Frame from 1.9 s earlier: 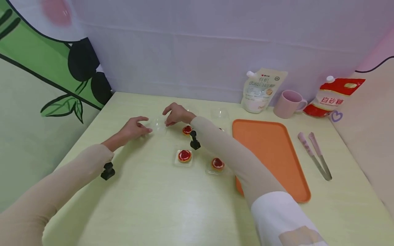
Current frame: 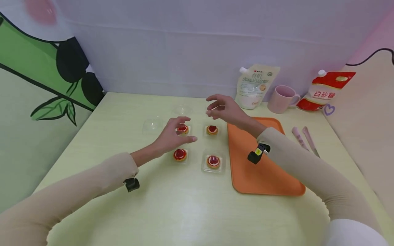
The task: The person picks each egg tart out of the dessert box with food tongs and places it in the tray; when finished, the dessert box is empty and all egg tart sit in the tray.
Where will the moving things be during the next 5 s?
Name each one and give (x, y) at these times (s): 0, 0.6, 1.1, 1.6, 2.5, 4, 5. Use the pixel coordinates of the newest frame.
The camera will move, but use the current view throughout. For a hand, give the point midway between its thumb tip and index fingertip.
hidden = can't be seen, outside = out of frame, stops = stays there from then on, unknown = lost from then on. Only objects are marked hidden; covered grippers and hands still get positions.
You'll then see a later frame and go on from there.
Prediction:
clear plastic dome lid: (214, 162) (214, 162) (214, 162) (214, 162) (214, 159) (215, 156) (236, 137)
left hand: (188, 129) (210, 149) (211, 155) (209, 159) stops
right hand: (200, 107) (215, 135) (213, 153) (210, 161) (209, 161) (211, 156) (226, 138)

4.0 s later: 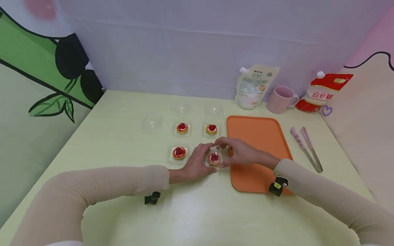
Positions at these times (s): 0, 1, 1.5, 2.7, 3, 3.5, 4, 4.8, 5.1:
clear plastic dome lid: (215, 154) (236, 136) (226, 127) (210, 120) (206, 114) (194, 112) (173, 117) (150, 134) (148, 139)
left hand: (210, 156) (210, 158) (213, 153) (200, 115) (194, 111) (178, 109) (158, 115) (137, 131) (135, 135)
right hand: (211, 155) (226, 137) (224, 125) (210, 113) (207, 108) (197, 102) (176, 111) (154, 128) (150, 132)

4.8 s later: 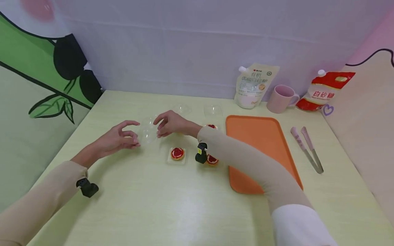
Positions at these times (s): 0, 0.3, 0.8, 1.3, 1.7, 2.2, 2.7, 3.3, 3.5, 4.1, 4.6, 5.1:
clear plastic dome lid: (147, 135) (145, 140) (145, 143) stops
left hand: (134, 131) (132, 135) (132, 139) (132, 140) (133, 139) (130, 134) (123, 125) (151, 122) (162, 131) (176, 150) stops
right hand: (151, 129) (147, 133) (147, 137) (146, 137) (150, 135) (160, 123) (183, 106) (242, 96) (262, 99) (298, 122) (300, 137) (299, 143)

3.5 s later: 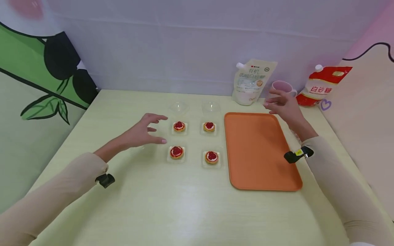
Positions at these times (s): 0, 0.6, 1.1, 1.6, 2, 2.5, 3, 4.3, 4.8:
pink-tipped metal food tongs: (305, 145) (305, 145) (305, 145) (305, 144) (308, 139) (284, 121) (238, 123) (197, 141) (191, 139)
left hand: (162, 130) (176, 148) (174, 150) stops
right hand: (260, 97) (296, 118) (297, 133) (297, 139) (300, 135) (274, 120) (228, 125) (190, 144) (192, 138)

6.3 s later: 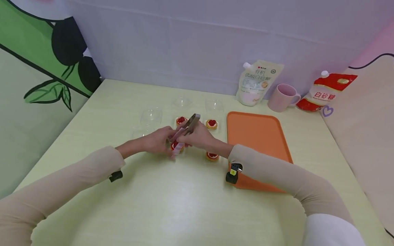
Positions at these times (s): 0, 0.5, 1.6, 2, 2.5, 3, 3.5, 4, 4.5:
pink-tipped metal food tongs: (185, 133) (187, 131) (186, 130) (187, 127) (198, 121) (217, 114) (243, 113) (257, 115) (264, 121)
egg tart with red berry topping: (177, 147) (177, 147) (178, 145) (178, 143) (185, 137) (201, 129) (225, 125) (239, 126) (247, 130)
right hand: (173, 135) (176, 135) (175, 137) (176, 135) (185, 128) (203, 119) (227, 116) (241, 117) (249, 122)

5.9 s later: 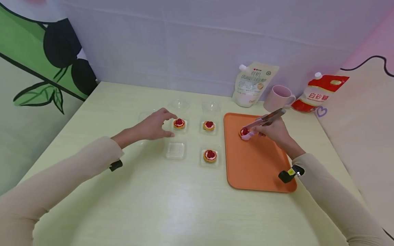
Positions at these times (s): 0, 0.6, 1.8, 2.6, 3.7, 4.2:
pink-tipped metal food tongs: (263, 123) (264, 122) (241, 100) (208, 101) (190, 109) (189, 109)
left hand: (170, 127) (175, 119) (173, 122) stops
right hand: (249, 124) (250, 122) (225, 103) (194, 105) (180, 112) (178, 113)

